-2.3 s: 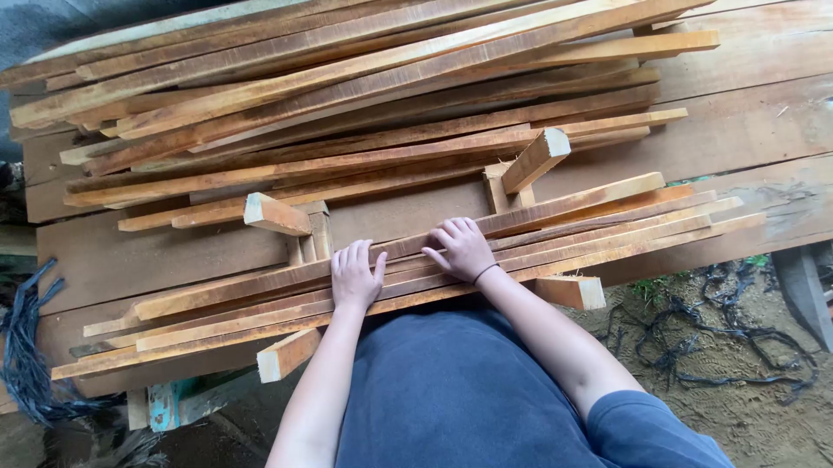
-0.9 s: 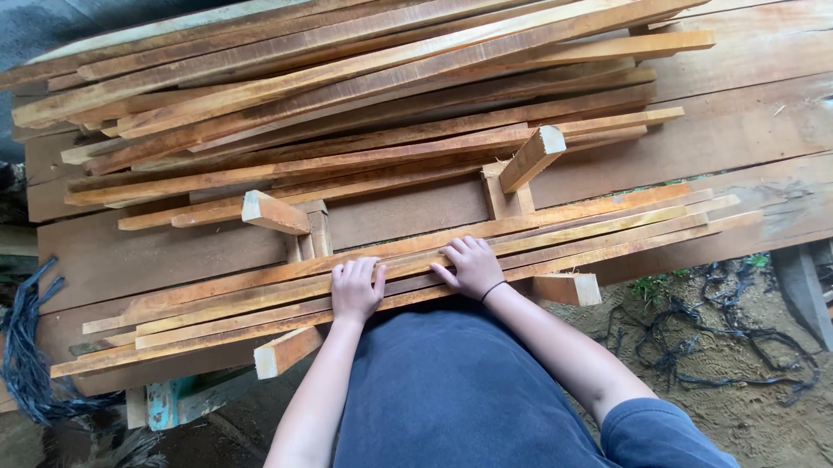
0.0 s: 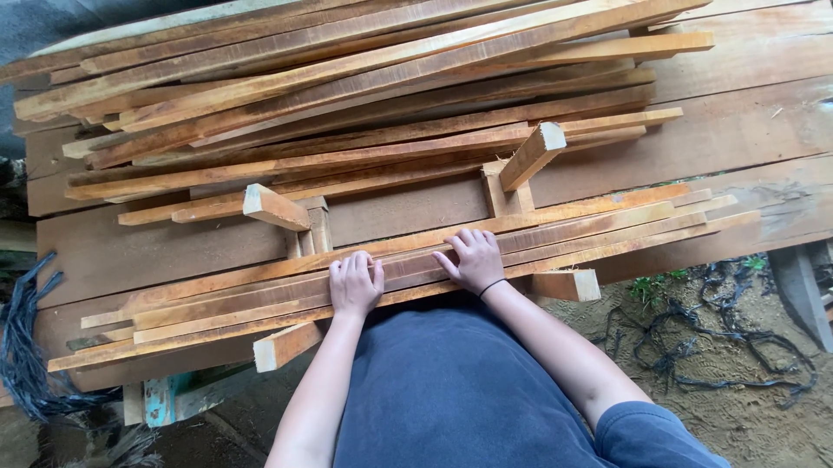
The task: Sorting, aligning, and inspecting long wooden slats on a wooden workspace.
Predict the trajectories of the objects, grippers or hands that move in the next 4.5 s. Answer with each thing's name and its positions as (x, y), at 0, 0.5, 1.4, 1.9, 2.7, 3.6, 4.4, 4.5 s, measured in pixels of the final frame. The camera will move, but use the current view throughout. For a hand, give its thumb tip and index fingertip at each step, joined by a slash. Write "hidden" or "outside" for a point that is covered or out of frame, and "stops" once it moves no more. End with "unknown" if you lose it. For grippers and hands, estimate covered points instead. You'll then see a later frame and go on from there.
left hand: (380, 261)/(370, 265) (383, 261)/(376, 269) (381, 251)/(367, 249) (394, 258)/(373, 241) (391, 266)/(376, 256) (382, 258)/(364, 252) stops
right hand: (435, 253)/(446, 240) (440, 250)/(451, 254) (445, 237)/(463, 231) (439, 247)/(457, 233) (438, 256)/(455, 240) (441, 247)/(457, 231) stops

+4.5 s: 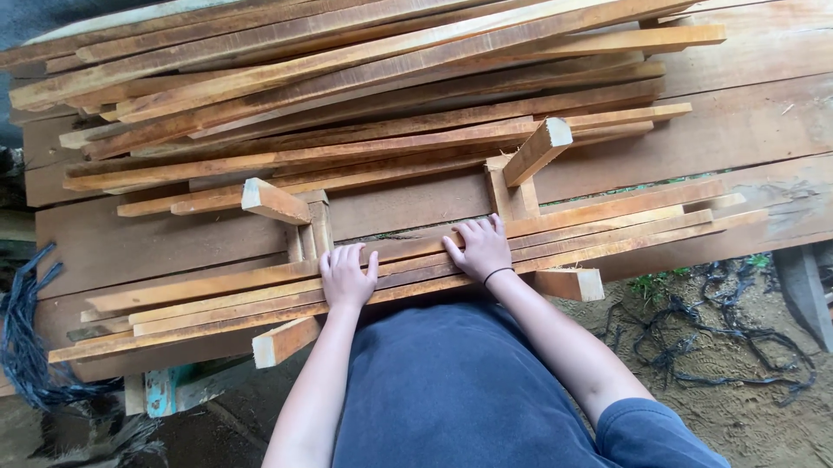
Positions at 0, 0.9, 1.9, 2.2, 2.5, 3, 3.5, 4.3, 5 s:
long thin orange-brown slat: (410, 289) (410, 289) (410, 289) (410, 289) (410, 289) (410, 289) (410, 289) (410, 289) (413, 261)
short pale slat with brown side: (419, 274) (419, 274) (419, 274) (419, 274) (419, 274) (419, 274) (419, 274) (419, 274) (417, 248)
yellowish wooden slat: (410, 265) (410, 265) (410, 265) (410, 265) (410, 265) (410, 265) (410, 265) (410, 265) (409, 238)
orange slat with slanted end: (411, 247) (413, 242) (413, 245) (413, 241) (412, 245) (416, 240) (415, 249) (416, 252) (410, 226)
left hand: (375, 254)/(363, 246) (376, 253)/(360, 242) (371, 249)/(364, 249) (368, 249)/(361, 247) (369, 249)/(362, 246) (370, 248)/(364, 249) (380, 251)/(370, 248) (360, 242)/(359, 260) (369, 231)/(362, 223)
right hand: (446, 240)/(454, 229) (445, 242)/(456, 227) (442, 241)/(458, 226) (442, 246)/(456, 222) (441, 247)/(454, 221) (441, 247)/(453, 231) (440, 246)/(450, 232) (438, 254)/(448, 240) (458, 259)/(429, 216)

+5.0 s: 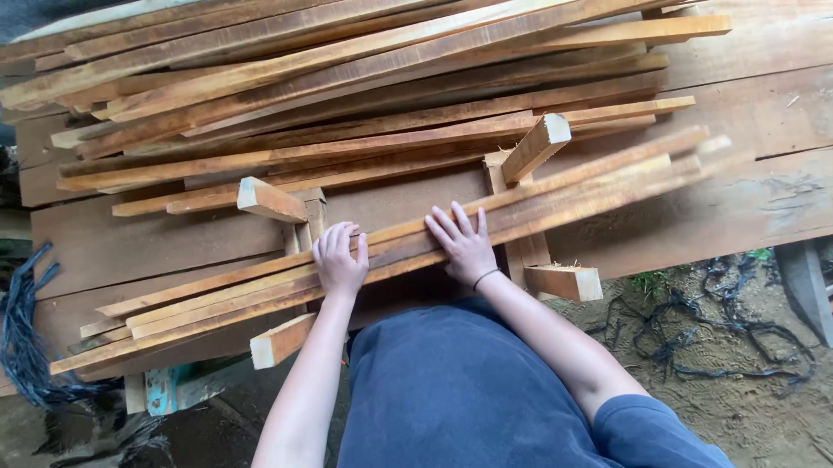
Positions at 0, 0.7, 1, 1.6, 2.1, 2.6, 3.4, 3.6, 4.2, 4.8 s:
long thin orange-brown slat: (410, 264) (400, 242) (396, 248) (409, 271) (406, 268) (405, 265) (416, 283) stops
slat with dark grey end: hidden hidden hidden (404, 253) (404, 253) (404, 253) (404, 253) (406, 248) (401, 251) (404, 276)
short pale slat with brown side: (414, 251) (403, 229) (399, 235) (407, 229) stops
yellowish wooden slat: (406, 241) (394, 218) stops
orange slat with slanted end: (406, 229) (395, 206) (402, 207) stops
left hand: (365, 235)/(358, 226) (359, 262)/(352, 216) (372, 281)/(359, 247) (383, 290)/(370, 256) (392, 291)/(378, 270) (375, 283)/(371, 264) (373, 272)/(362, 289) (372, 267)/(363, 275) (388, 267)/(364, 250) (381, 264)/(367, 271)
right hand: (456, 261)/(426, 218) (440, 248)/(431, 200) (441, 255)/(433, 224) (442, 279)/(446, 241) (444, 275)/(447, 255) (442, 276)/(446, 250) (442, 267)/(453, 271) (442, 255)/(450, 258) (437, 260)/(449, 234) (435, 257)/(450, 246)

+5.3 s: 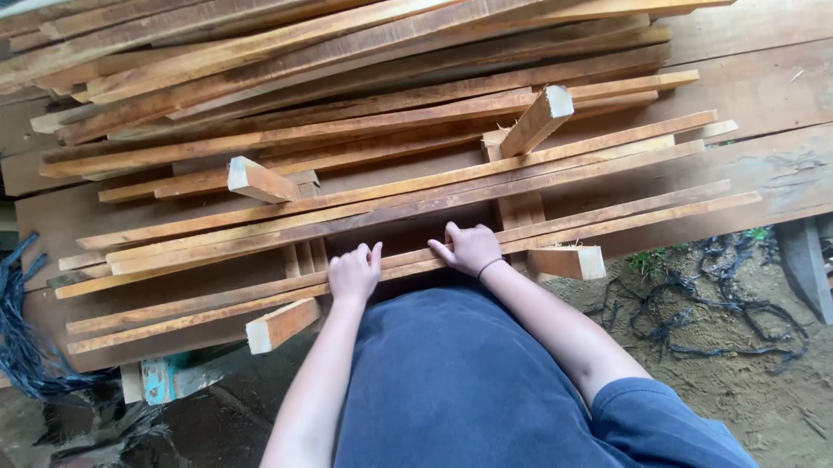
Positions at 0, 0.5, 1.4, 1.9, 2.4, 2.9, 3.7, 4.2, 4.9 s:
short pale slat with brown side: (405, 209) (405, 209) (405, 209) (405, 209) (405, 209) (405, 209) (409, 220) (416, 243) (416, 244)
left hand: (380, 248)/(364, 263) (382, 251)/(366, 250) (384, 249)/(372, 271) (376, 253)/(367, 265) (383, 253)/(369, 246) (386, 247)/(381, 246) (378, 250)/(369, 227) (391, 269)/(370, 245) (391, 260)/(375, 240)
right hand: (434, 245)/(454, 242) (435, 245)/(447, 230) (431, 246)/(455, 255) (438, 243)/(456, 246) (432, 240)/(447, 235) (438, 240)/(445, 239) (437, 237)/(445, 203) (436, 240)/(442, 225) (436, 239)/(439, 217)

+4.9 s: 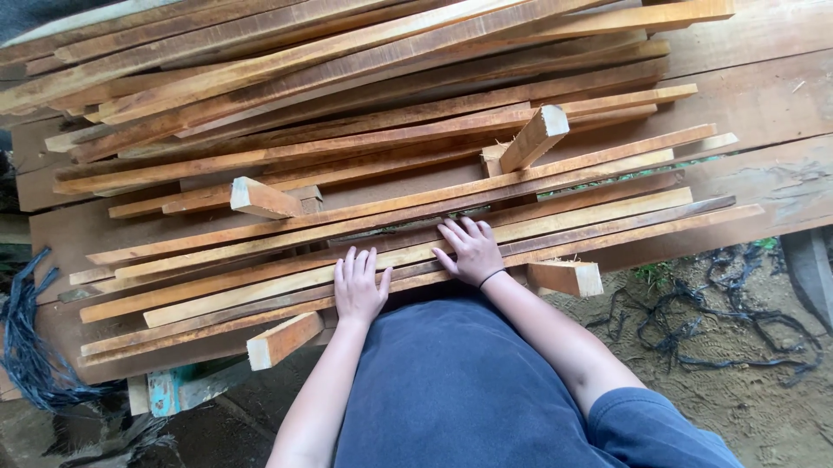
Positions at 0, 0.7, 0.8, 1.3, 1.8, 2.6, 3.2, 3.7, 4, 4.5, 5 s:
left hand: (392, 268)/(376, 249) (394, 265)/(373, 254) (395, 272)/(373, 251) (383, 255)/(365, 246) (379, 247)/(368, 256) (381, 242)/(374, 256) (382, 252)/(369, 254) (378, 256)/(368, 264) (382, 257)/(364, 238) (375, 237)/(363, 219) (376, 244)/(361, 225)
right hand: (436, 248)/(439, 225) (430, 251)/(435, 235) (430, 250)/(435, 235) (432, 247)/(440, 232) (438, 240)/(445, 233) (440, 241)/(448, 235) (436, 241)/(447, 233) (437, 248)/(449, 243) (437, 244)/(444, 219) (437, 229)/(442, 204) (435, 238)/(446, 205)

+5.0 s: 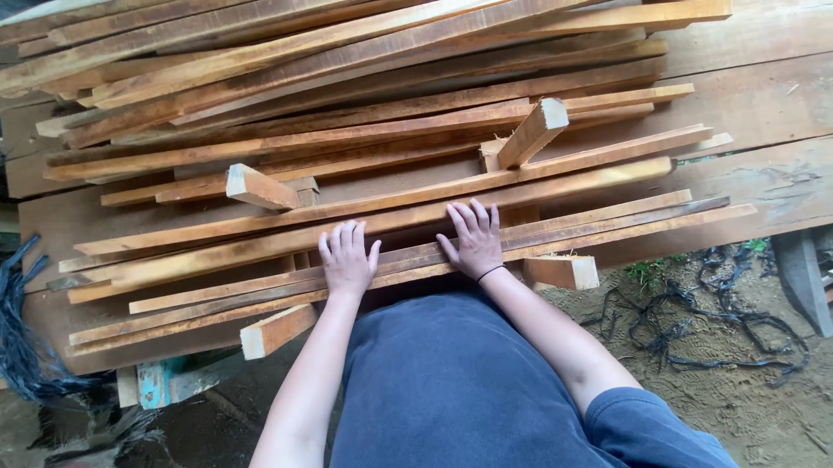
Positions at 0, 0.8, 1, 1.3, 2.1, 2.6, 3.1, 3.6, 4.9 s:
yellowish wooden slat: (396, 220) (405, 260) (408, 274) (411, 280) (418, 282) (418, 282) (418, 282) (418, 282) hidden
orange slat with slanted end: (396, 200) (396, 200) (396, 200) (396, 200) (396, 200) (401, 224) (406, 237) (413, 245) (423, 274)
left hand: (378, 242)/(363, 222) (378, 280)/(365, 256) (377, 296)/(374, 276) (380, 300)/(379, 284) (371, 252)/(364, 244) (381, 253)/(354, 225) (376, 255)/(361, 238) (389, 259)/(370, 241) (388, 301)/(382, 273)
right hand: (437, 236)/(449, 204) (450, 261)/(454, 236) (458, 277)/(457, 262) (462, 281)/(456, 265) (446, 234)/(450, 217) (441, 233)/(455, 207) (451, 241)/(453, 223) (439, 249)/(452, 225) (447, 283)/(456, 258)

